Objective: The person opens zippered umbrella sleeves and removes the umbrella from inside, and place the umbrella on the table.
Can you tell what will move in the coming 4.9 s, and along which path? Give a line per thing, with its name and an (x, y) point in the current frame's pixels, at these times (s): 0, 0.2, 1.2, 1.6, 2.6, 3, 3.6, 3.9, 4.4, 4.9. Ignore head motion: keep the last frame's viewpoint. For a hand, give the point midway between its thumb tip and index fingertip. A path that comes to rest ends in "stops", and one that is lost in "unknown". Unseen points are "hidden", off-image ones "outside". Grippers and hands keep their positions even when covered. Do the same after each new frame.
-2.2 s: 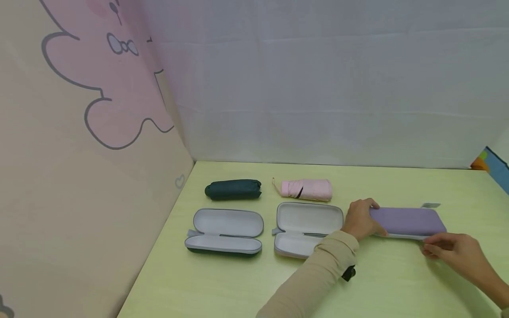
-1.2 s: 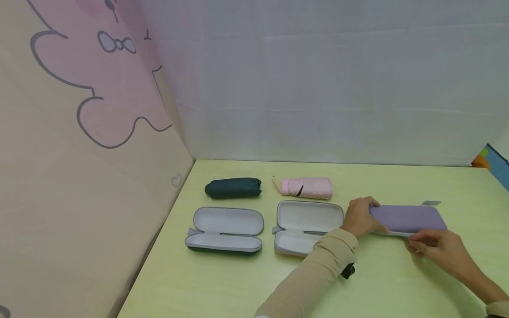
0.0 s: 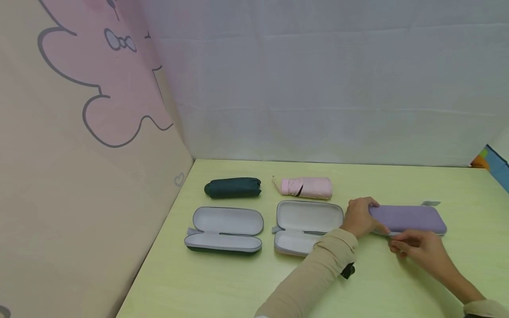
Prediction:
left hand: (384, 219) (384, 219) (385, 219) (384, 220) (388, 225) (389, 225) (390, 221) (401, 235) stops
right hand: (393, 243) (389, 243) (381, 243) (380, 243) (378, 247) (376, 248) (377, 250) stops

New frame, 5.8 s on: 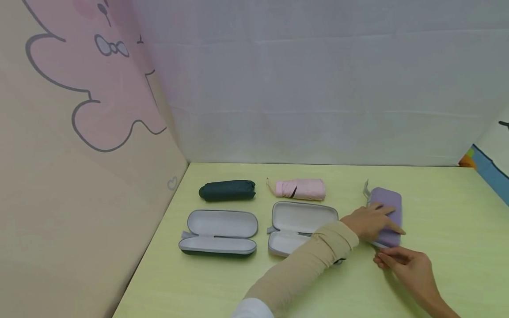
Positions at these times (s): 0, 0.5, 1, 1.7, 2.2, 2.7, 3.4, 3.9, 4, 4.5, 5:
purple zippered umbrella case: (386, 217) (385, 218) (386, 219) (388, 223) (390, 224) (390, 228) stops
left hand: (395, 235) (394, 233) (394, 234) (397, 236) (385, 215) (379, 213) (361, 218) (367, 227) stops
right hand: (377, 253) (377, 254) (377, 255) (385, 257) (387, 258) (396, 263) (415, 258) (420, 249) (420, 247) stops

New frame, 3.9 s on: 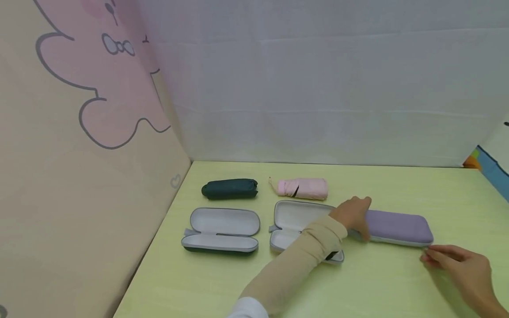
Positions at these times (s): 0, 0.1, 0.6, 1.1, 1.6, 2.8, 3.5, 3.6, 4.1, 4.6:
purple zippered umbrella case: (392, 228) (392, 227) (393, 227) (393, 228) (393, 228) (393, 227) (393, 227) (393, 227) (399, 230) (402, 244)
left hand: (369, 227) (369, 227) (368, 229) (369, 230) (368, 229) (368, 229) (368, 228) (370, 228) (377, 225) (393, 246)
right hand: (422, 249) (422, 248) (420, 246) (418, 247) (413, 249) (393, 247) (382, 247) (383, 248) (391, 245) (426, 226)

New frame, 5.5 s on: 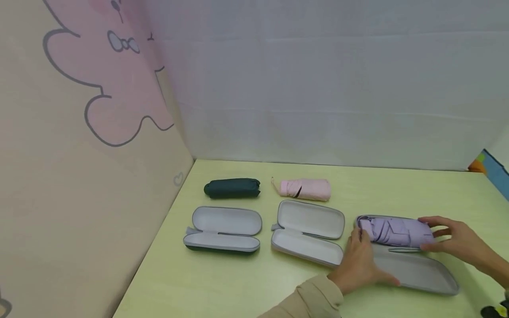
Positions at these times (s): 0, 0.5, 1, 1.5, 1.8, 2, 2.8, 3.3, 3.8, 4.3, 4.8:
lavender folded umbrella: (397, 232) (397, 234) (399, 236) (406, 232) (410, 230) (412, 226) (405, 198) (390, 191) (383, 195) (379, 197) (379, 198)
right hand: (418, 233) (416, 235) (417, 234) (428, 234) (432, 233) (435, 228) (427, 199) (410, 191) (401, 194) (400, 195) unknown

